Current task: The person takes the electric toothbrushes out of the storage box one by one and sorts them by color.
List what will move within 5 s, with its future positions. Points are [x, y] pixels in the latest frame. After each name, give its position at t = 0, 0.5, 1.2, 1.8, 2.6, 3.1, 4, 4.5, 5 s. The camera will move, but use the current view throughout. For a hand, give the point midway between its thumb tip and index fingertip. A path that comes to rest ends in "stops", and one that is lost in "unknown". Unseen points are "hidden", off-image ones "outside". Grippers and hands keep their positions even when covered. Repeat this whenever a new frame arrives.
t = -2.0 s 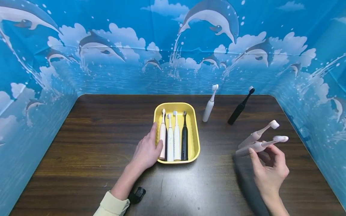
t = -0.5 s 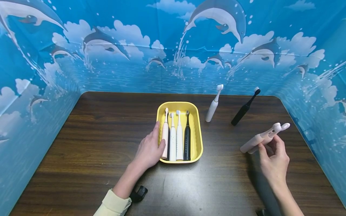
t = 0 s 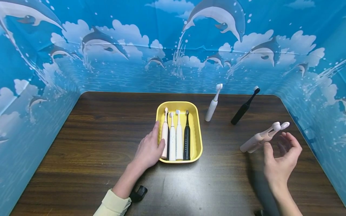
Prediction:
right hand: [274, 138] [264, 143] [203, 146] [186, 141] [177, 127] [175, 123] [173, 122] [173, 126] [174, 131]

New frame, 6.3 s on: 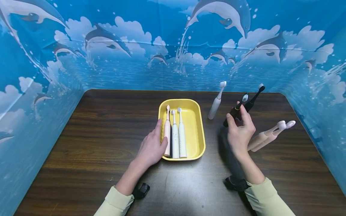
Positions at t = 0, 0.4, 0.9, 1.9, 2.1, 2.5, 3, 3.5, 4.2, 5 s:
black electric toothbrush: [235, 112] [238, 112] [240, 112] [244, 109] stops
right hand: [229, 107] [233, 108] [237, 108] [243, 108] [243, 108] [243, 108] [213, 112] [186, 115] [177, 123] [175, 127]

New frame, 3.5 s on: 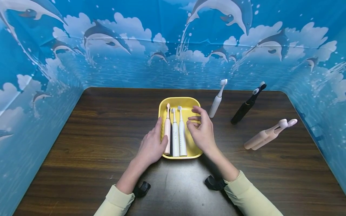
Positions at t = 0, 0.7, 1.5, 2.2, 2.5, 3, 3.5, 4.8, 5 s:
right hand: [187, 114] [177, 121] [175, 125] [172, 125] [172, 125] stops

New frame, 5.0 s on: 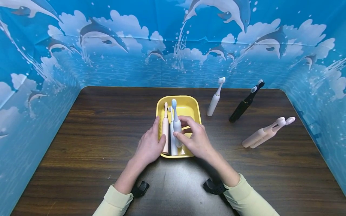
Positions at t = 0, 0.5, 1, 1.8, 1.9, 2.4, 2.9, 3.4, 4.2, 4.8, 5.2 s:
white electric toothbrush with pale blue head: [177, 125] [177, 123] [184, 117] [209, 106] [213, 105] [224, 105] [225, 105] [225, 105] [221, 102] stops
right hand: [171, 126] [171, 125] [178, 119] [202, 106] [206, 105] [218, 104] [220, 104] [220, 104] [216, 101] [212, 104] [181, 109]

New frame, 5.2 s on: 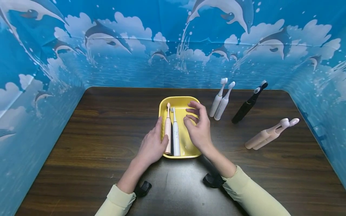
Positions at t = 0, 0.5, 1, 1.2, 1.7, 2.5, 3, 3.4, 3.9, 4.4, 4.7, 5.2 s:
white electric toothbrush with silver ring: [176, 133] [176, 133] [176, 133] [176, 132] [174, 131] [175, 126] [176, 120] [182, 115] [193, 109] [195, 109] [197, 109] [198, 110]
right hand: [184, 110] [175, 117] [173, 121] [172, 124] [170, 128] [171, 124] [172, 120] [178, 116] [189, 111] [191, 112] [192, 113] [193, 114]

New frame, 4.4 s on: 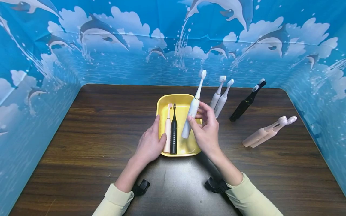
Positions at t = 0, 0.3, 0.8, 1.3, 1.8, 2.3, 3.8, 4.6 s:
white electric toothbrush with silver ring: [194, 107] [196, 108] [196, 109] [202, 111] [211, 109] [222, 109] [224, 106] [224, 106]
right hand: [189, 110] [191, 111] [192, 113] [198, 114] [206, 113] [217, 111] stops

